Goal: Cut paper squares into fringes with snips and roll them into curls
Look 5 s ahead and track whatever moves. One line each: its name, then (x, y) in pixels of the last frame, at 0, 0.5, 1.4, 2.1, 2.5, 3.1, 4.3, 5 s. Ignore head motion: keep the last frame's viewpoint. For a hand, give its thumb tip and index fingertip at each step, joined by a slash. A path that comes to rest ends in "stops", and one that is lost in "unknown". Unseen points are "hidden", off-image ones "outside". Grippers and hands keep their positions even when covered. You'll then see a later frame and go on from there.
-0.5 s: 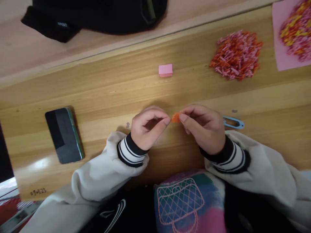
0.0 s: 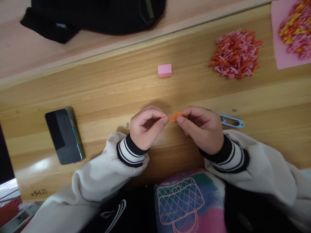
left hand: (169, 118)/(170, 123) (166, 118)/(169, 122) (168, 120)/(170, 122) (170, 120)/(175, 122) stops

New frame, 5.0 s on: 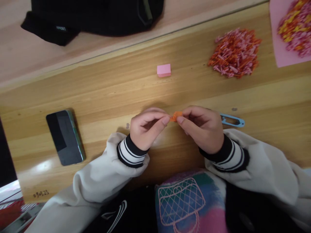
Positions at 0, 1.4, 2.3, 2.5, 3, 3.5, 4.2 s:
small orange fringed paper: (176, 116) (176, 116) (170, 121) (169, 124) (174, 115) stops
left hand: (170, 118)/(176, 122) (171, 119)/(176, 122) (178, 131)/(167, 125) (179, 134)/(165, 127) (177, 128)/(170, 123) (166, 119)/(169, 125) (172, 121)/(171, 125)
right hand: (175, 117)/(178, 124) (176, 117)/(179, 124) (174, 123)/(169, 124) (172, 124)/(168, 127) (175, 117)/(177, 120) stops

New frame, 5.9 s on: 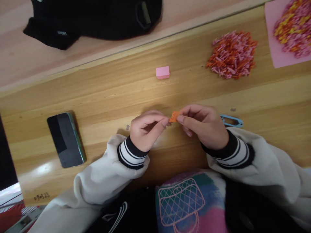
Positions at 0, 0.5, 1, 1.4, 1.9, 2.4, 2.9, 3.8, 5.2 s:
small orange fringed paper: (174, 116) (176, 115) (176, 115) (177, 115) (176, 116) (197, 114) (242, 107) (259, 113) (265, 115)
left hand: (168, 120)/(173, 126) (165, 119)/(173, 123) (169, 121)/(174, 124) (169, 122)/(174, 124) (171, 123)/(174, 124) (195, 133)/(186, 115) (251, 114)/(240, 103) (256, 121)/(269, 113) (257, 128)/(281, 116)
right hand: (176, 117)/(179, 121) (177, 116)/(180, 119) (175, 116)/(179, 119) (175, 116)/(179, 119) (174, 118)/(177, 119) (201, 120)/(201, 118) (246, 109)/(238, 109) (251, 116)/(251, 114) (257, 119)/(261, 116)

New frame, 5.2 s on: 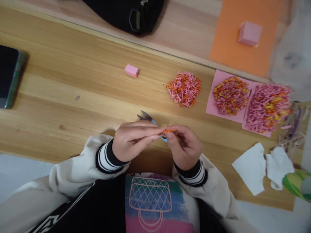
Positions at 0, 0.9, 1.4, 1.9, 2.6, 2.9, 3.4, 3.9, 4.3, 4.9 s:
small orange fringed paper: (167, 131) (164, 134) (162, 139) (157, 140) (161, 136) (159, 129) stops
left hand: (158, 137)/(169, 133) (160, 137)/(167, 136) (161, 139)/(161, 141) (162, 137)/(156, 139) (163, 138)/(166, 131) (161, 133)/(160, 133) (162, 134)/(162, 132) (163, 135)/(162, 132) (164, 135)/(164, 132) (164, 134)/(161, 133)
right hand: (167, 134)/(165, 131) (165, 137)/(163, 133) (165, 141)/(161, 137) (161, 141)/(158, 139) (161, 131)/(162, 135) (167, 126)/(164, 129) (165, 128)/(163, 130) (163, 130)/(163, 131) stops

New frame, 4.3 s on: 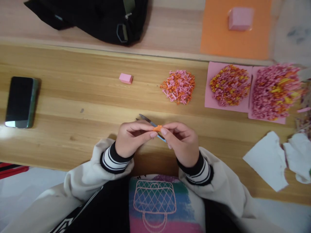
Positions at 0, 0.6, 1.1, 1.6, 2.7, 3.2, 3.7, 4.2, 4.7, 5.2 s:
small orange fringed paper: (157, 129) (158, 129) (159, 129) (158, 130) (157, 130) (154, 130) (154, 131) (153, 135) stops
left hand: (161, 135)/(160, 131) (160, 134)/(158, 133) (161, 136)/(159, 132) (161, 134)/(159, 133) (160, 135)/(158, 133) (161, 137)/(155, 133) (162, 139)/(152, 135) (164, 143)/(152, 136) stops
right hand: (160, 130)/(160, 131) (160, 130)/(159, 131) (161, 129)/(160, 131) (160, 130)/(159, 132) (160, 133)/(158, 133) (159, 135)/(155, 133) (158, 137)/(151, 134) (161, 135)/(150, 141) (164, 139)/(149, 139) (159, 138)/(152, 138)

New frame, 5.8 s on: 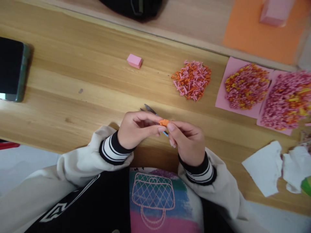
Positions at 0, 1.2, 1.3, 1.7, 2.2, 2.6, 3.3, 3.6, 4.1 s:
small orange fringed paper: (164, 122) (162, 123) (162, 123) (161, 123) (160, 123) (161, 126) (159, 128) (157, 129) (153, 131)
left hand: (169, 132)/(166, 124) (167, 128)/(162, 125) (167, 128)/(161, 125) (167, 130)/(161, 127) (167, 130)/(158, 126) (168, 134)/(159, 128) (169, 136)/(158, 130) (168, 137)/(157, 129) (169, 139)/(155, 129)
right hand: (168, 125)/(163, 125) (165, 129)/(164, 127) (165, 129)/(163, 127) (165, 130)/(161, 128) (166, 132)/(162, 125) (169, 132)/(163, 128) (168, 134)/(159, 129) (169, 135)/(157, 130) (171, 138)/(154, 144)

